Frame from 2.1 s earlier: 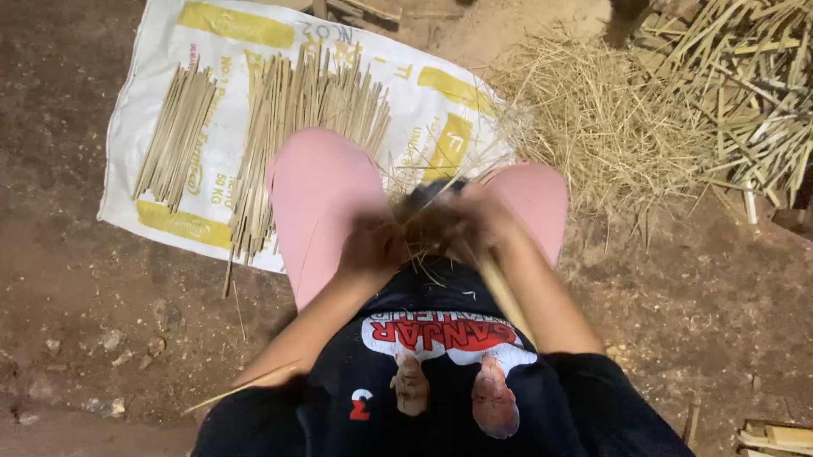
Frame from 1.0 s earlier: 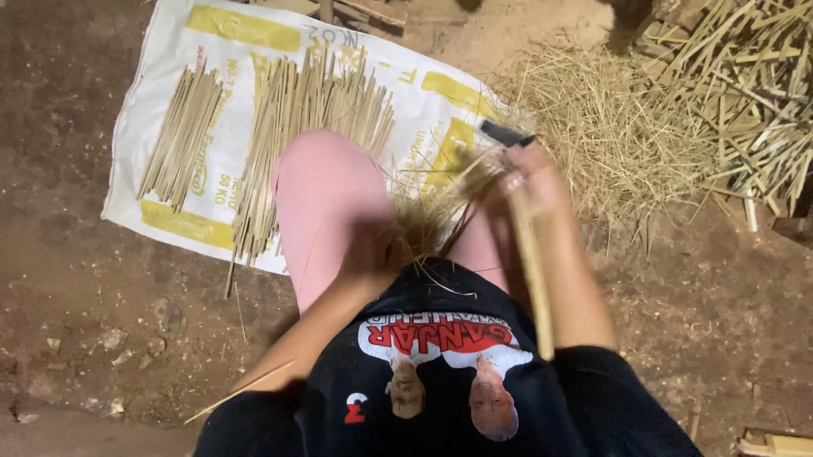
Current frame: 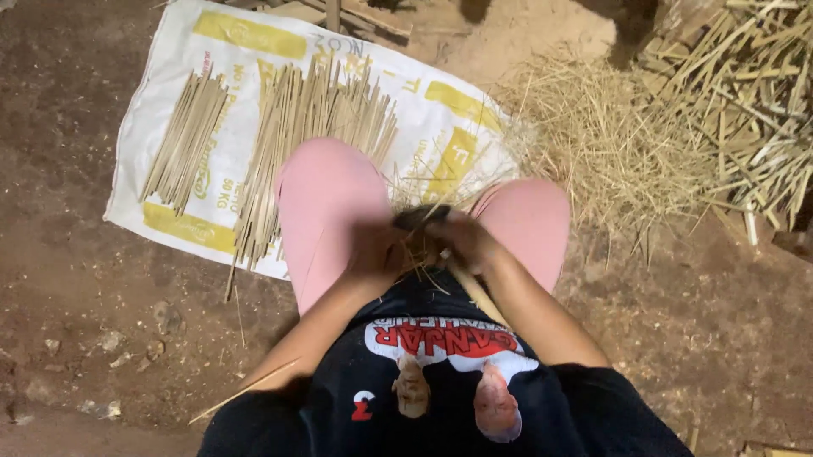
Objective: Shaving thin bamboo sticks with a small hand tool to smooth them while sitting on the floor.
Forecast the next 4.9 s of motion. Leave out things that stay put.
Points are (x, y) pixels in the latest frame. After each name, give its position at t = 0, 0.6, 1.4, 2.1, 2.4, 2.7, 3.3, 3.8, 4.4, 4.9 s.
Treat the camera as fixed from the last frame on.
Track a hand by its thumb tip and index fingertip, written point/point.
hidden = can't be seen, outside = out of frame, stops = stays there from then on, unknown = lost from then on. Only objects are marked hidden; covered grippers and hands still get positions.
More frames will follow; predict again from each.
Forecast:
knife with long wooden handle: (471, 287) (495, 278) (558, 218) (470, 288) (577, 216) (476, 286) (487, 282) (479, 276) (488, 265) (468, 276)
thin bamboo stick: (413, 231) (420, 210) (449, 188) (409, 240) (436, 206) (408, 229) (400, 234) (400, 221) (405, 225) (355, 265)
left hand: (401, 238)/(407, 248) (413, 228)/(413, 225) (397, 240)/(398, 256) (395, 241)/(410, 231) (390, 250)/(401, 252) (396, 242)/(411, 242) (384, 248)/(397, 263) (399, 224)/(398, 237) (405, 237)/(400, 249) (405, 226)/(396, 238)
right hand: (425, 217)/(431, 227) (451, 189)/(447, 183) (541, 126)/(549, 130) (419, 214)/(421, 226) (560, 112)/(567, 113) (421, 219)/(423, 224) (417, 214)/(432, 245) (420, 195)/(432, 223) (447, 191)/(458, 200) (422, 212)/(432, 217)

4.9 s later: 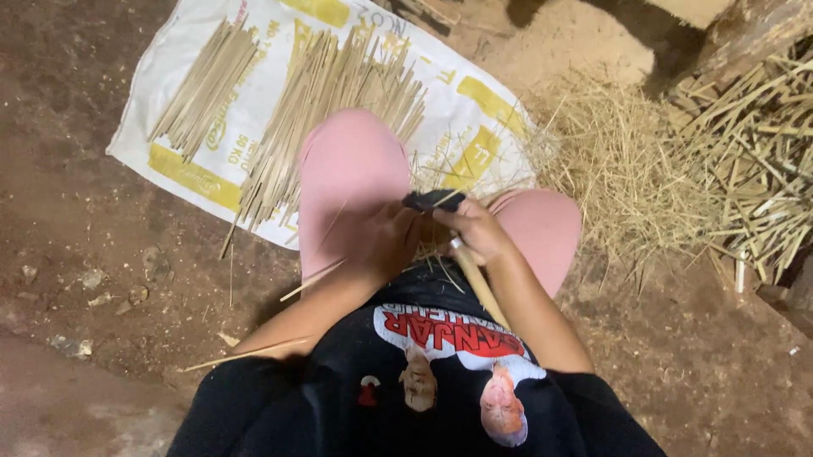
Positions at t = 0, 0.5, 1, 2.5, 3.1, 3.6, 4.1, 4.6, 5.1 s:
knife with long wooden handle: (476, 279) (503, 266) (473, 198) (390, 202) (477, 271) (515, 311) (552, 298) (442, 259) (587, 204)
thin bamboo stick: (368, 246) (381, 240) (218, 189) hidden hidden hidden hidden hidden hidden
thin bamboo stick: hidden hidden hidden hidden hidden hidden (129, 106) (157, 129) (311, 72)
left hand: (427, 218)/(414, 228) (404, 227)/(397, 231) (218, 212)/(216, 206) (189, 125)/(160, 114) (285, 138)/(276, 132) (244, 119)/(245, 122) (199, 123)/(192, 117) (186, 141)/(187, 122) (329, 112)/(342, 90)
right hand: (443, 208)/(452, 214) (486, 188)/(493, 198) (441, 113)/(440, 109) (352, 154)/(354, 163) (457, 212)/(464, 219) (507, 238)/(505, 239) (564, 216)/(560, 211) (514, 181)/(495, 174) (680, 218)/(676, 207)

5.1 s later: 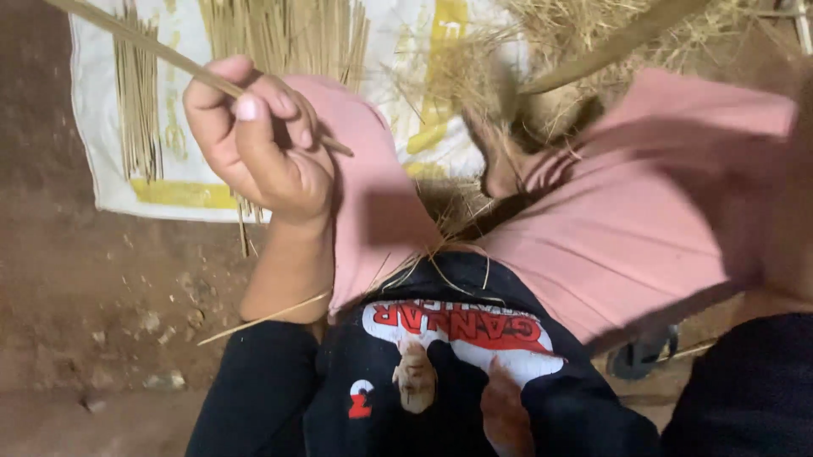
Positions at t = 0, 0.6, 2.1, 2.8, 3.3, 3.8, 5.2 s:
knife with long wooden handle: (616, 46) (440, 125) outside (810, 90) (802, 164) (790, 273) (485, 227)
thin bamboo stick: (191, 69) (126, 43) hidden hidden hidden (115, 81) (401, 150)
heap of fine bamboo shavings: (591, 44) outside outside outside stops
left hand: (244, 104)/(240, 72) (232, 108)/(235, 88) (103, 174)/(108, 159) (285, 61)/(294, 63) (288, 92)/(303, 96) (217, 143)/(230, 124) (399, 176)/(383, 189)
right hand: (752, 10)/outside (399, 68)/(408, 79) outside outside unknown

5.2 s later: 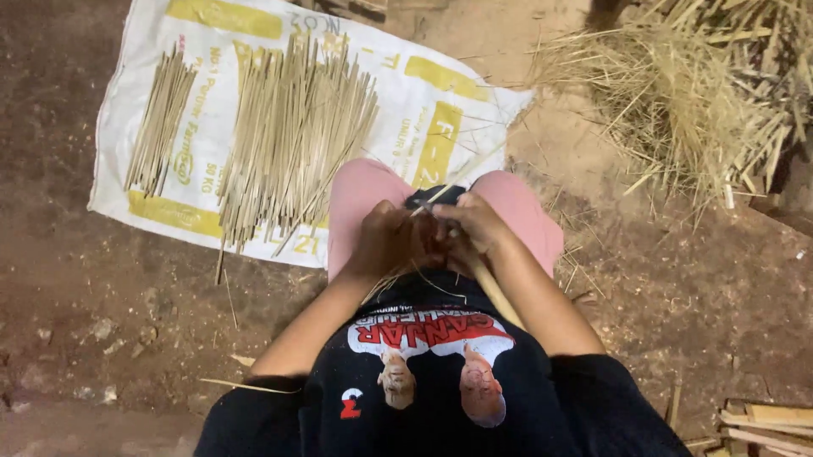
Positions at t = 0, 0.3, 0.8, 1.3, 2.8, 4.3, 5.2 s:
knife with long wooden handle: (488, 282) (558, 233) (529, 257) (509, 281) (528, 249) (490, 293) (493, 294)
thin bamboo stick: (426, 206) (439, 206) (434, 219) (425, 221) (437, 218) (412, 225) (418, 227)
left hand: (420, 227)/(404, 235) (395, 238)/(401, 232) (410, 239)/(423, 236) (408, 237)/(412, 236) (402, 246)/(404, 246) (406, 232)/(404, 248) (409, 240)/(409, 254)
right hand: (436, 204)/(441, 208) (545, 142)/(554, 152) (501, 173)/(516, 184) (468, 195)/(474, 194) (507, 171)/(512, 169) (428, 210)/(443, 224) (456, 197)/(471, 199)

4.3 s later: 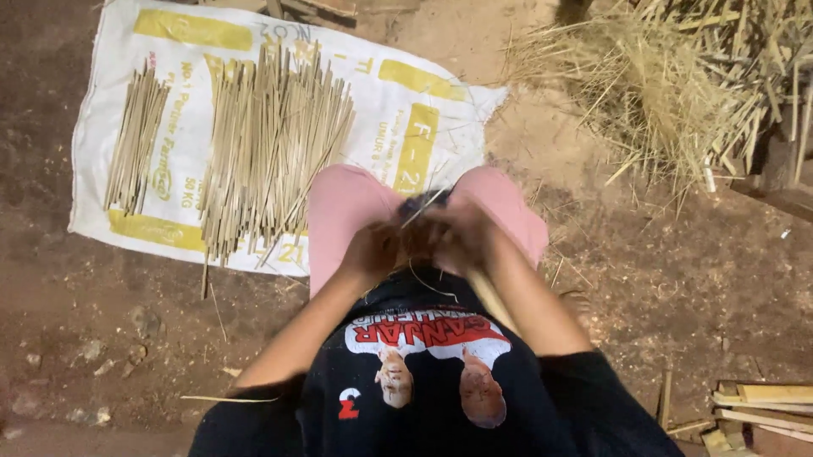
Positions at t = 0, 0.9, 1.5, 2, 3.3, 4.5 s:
knife with long wooden handle: (486, 291) (490, 292) (469, 289) (468, 291) (515, 252) (530, 249)
thin bamboo stick: (406, 225) (413, 227) (409, 236) (406, 237) (411, 226) (394, 246)
left hand: (401, 232)/(399, 248) (404, 240)/(405, 253) (402, 247)/(406, 238) (410, 244)/(411, 232) (397, 244)/(391, 246) (390, 232)/(389, 242)
right hand: (421, 209)/(437, 223) (450, 195)/(466, 197) (421, 219)/(431, 248) (420, 219)/(428, 239) (482, 179)/(490, 186) (510, 166)/(518, 176)

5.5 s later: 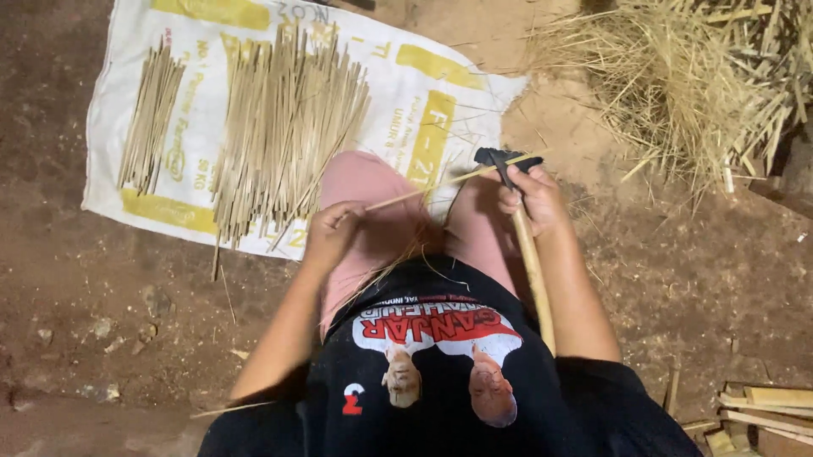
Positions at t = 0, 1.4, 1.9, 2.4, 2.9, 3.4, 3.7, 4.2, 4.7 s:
knife with long wooden handle: (527, 246) (491, 284) (500, 277) (507, 269) (509, 259) (507, 254) (502, 277) (505, 275) (509, 271)
thin bamboo stick: (432, 188) (424, 215) (421, 212) (421, 213) (423, 212) (420, 214) (427, 208) stops
left hand: (359, 215)/(368, 207) (411, 230)/(412, 236) (402, 229)/(401, 242) (400, 236)/(406, 237) (400, 238)/(405, 240) (400, 234)/(402, 247) (400, 235)/(413, 230) (404, 238)/(415, 229) (402, 240)/(408, 242)
right hand: (510, 171)/(508, 172) (443, 200)/(450, 204) (452, 196)/(447, 199) (452, 185)/(462, 200) (454, 181)/(469, 203) (461, 180)/(464, 184) (469, 177)/(484, 189) (464, 181)/(481, 189) (463, 181)/(471, 187)

